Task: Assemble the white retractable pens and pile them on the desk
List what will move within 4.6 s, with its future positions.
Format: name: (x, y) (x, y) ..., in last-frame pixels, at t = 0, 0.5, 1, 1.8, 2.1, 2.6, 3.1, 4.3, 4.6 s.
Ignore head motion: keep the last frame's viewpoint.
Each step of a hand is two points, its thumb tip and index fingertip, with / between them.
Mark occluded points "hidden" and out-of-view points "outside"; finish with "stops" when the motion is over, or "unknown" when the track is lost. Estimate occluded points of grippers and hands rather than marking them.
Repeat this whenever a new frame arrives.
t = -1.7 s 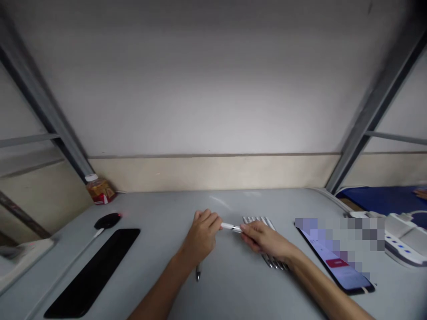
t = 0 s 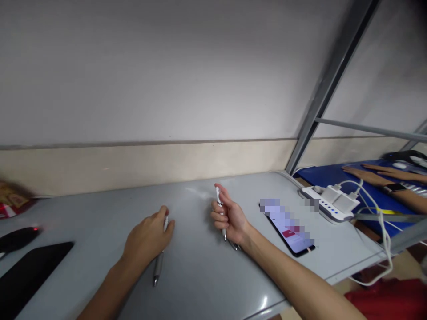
white retractable pen: (222, 214) (222, 214) (222, 212) (216, 224) hidden hidden hidden hidden hidden
white retractable pen: (160, 257) (160, 257) (161, 248) (162, 246) (162, 244) (186, 227) (185, 217) (183, 221) (183, 223)
left hand: (172, 220)/(168, 218) (169, 221)/(168, 219) (170, 215)/(170, 213) (178, 214)/(176, 215) (181, 213)/(179, 213) (195, 224)/(201, 212) (188, 220)/(193, 221) (184, 219)/(186, 226) (186, 222)/(189, 224)
right hand: (221, 194)/(217, 185) (220, 192)/(215, 185) (220, 192)/(215, 187) (206, 220)/(208, 212) (209, 218)/(208, 210) (196, 222)/(194, 210) (206, 207)/(208, 221) (206, 217)/(203, 213) (206, 218)/(202, 214)

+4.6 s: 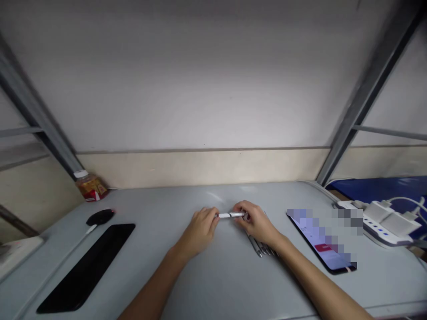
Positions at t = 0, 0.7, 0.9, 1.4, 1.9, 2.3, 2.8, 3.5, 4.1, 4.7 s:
left hand: (218, 218)/(220, 221) (219, 218)/(217, 227) (221, 218)/(218, 228) (223, 221)/(222, 226) (219, 217)/(227, 214) (215, 215)/(220, 215) (221, 217)/(222, 224) stops
right hand: (236, 217)/(232, 213) (239, 221)/(235, 220) (240, 221)/(234, 218) (240, 218)/(236, 217) (244, 212)/(241, 210) (245, 210)/(240, 207) (237, 217)/(233, 212) (236, 221)/(234, 210) (237, 216)/(237, 215) (237, 215)/(237, 213)

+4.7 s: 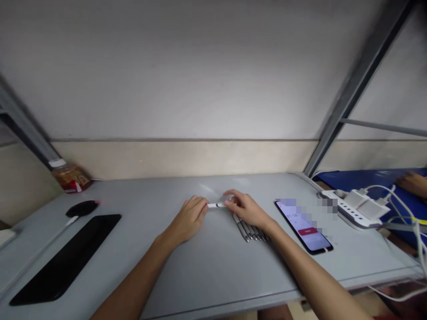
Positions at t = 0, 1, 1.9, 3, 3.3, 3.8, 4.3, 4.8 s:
white retractable pen: (210, 205) (209, 205) (244, 202) (241, 202) (229, 216) (231, 221) hidden hidden
bunch of white retractable pens: (248, 228) (248, 228) (248, 228) (248, 228) (248, 228) (248, 228) (247, 223) (244, 214)
left hand: (208, 206)/(210, 212) (202, 206)/(204, 214) (201, 206)/(205, 201) (202, 207)/(204, 203) stops
right hand: (226, 204)/(226, 202) (224, 205)/(225, 209) (243, 183)/(241, 176) (239, 185)/(234, 184) (225, 201)/(220, 197) (222, 215)/(221, 203) (229, 213)/(236, 199) (239, 217)/(229, 202)

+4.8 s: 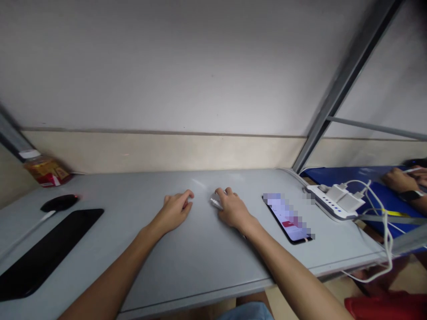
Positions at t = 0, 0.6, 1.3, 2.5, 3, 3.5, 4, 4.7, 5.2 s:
bunch of white retractable pens: (225, 207) (227, 213) (216, 200) (190, 199) (196, 199) (195, 197) (185, 202) (182, 208) (181, 212)
white retractable pen: hidden hidden hidden hidden hidden hidden (200, 196) (201, 207) (206, 207)
left hand: (190, 203)/(193, 200) (191, 203)/(194, 200) (199, 203)/(202, 199) unknown
right hand: (226, 211)/(217, 196) (220, 195)/(223, 184) (217, 180)/(228, 172) (186, 201)/(197, 170) (185, 202)/(190, 181) (188, 197)/(193, 186) (199, 184)/(199, 185) (198, 194)/(199, 198) (200, 195)/(201, 202)

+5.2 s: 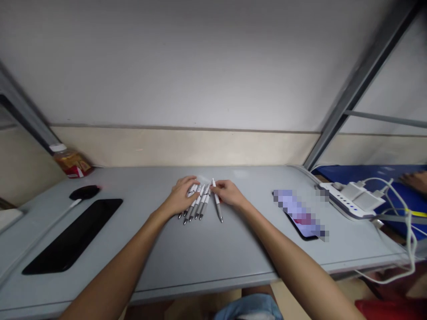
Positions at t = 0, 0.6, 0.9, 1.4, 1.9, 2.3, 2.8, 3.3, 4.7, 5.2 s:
bunch of white retractable pens: (195, 203) (190, 204) (188, 210) stops
white retractable pen: (218, 200) (217, 203) (216, 204) (215, 189) (208, 186) (208, 188) (208, 192) (210, 193) (214, 191) (212, 182)
left hand: (199, 192)/(201, 185) (201, 194)/(206, 185) (201, 197)/(204, 189) (210, 197)/(212, 190) (203, 189)/(206, 192) (201, 189)/(201, 196) (205, 191)/(205, 198) (209, 195)/(210, 198) (209, 195)/(217, 192) (205, 188)/(210, 185)
right hand: (211, 188)/(213, 195) (206, 196)/(205, 200) (204, 199)/(202, 204) (216, 176)/(216, 175) (225, 183)/(226, 195) (222, 184)/(226, 197) (217, 194)/(214, 191) (213, 197)/(213, 193) (225, 192)/(219, 192) (229, 178)/(223, 176)

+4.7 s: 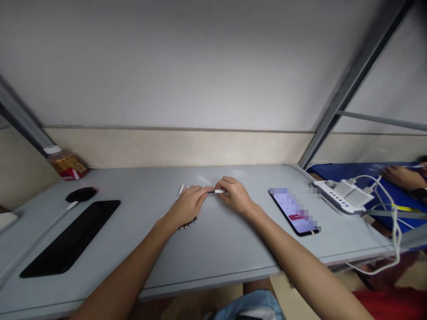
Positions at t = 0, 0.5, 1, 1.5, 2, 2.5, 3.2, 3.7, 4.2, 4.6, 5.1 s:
white retractable pen: (211, 191) (209, 182) (209, 187) (211, 194) (209, 195) (210, 197) (209, 195) (207, 194) stops
left hand: (207, 195)/(214, 192) (202, 188)/(208, 185) (202, 191)/(209, 190) (209, 196)/(209, 200) (208, 197)/(208, 200) (208, 196)/(208, 201) (209, 196)/(209, 200) (205, 193)/(209, 196) (207, 194)/(209, 196) (204, 197)/(205, 205) (201, 194)/(204, 201)
right hand: (222, 192)/(216, 192) (225, 178)/(220, 176) (221, 189)/(214, 184) (216, 195)/(212, 193) (214, 195)/(210, 196) (216, 199)/(213, 197) (218, 196)/(212, 197) (214, 197)/(210, 194) (212, 195)/(208, 195) (213, 200)/(211, 199) (213, 198)/(213, 196)

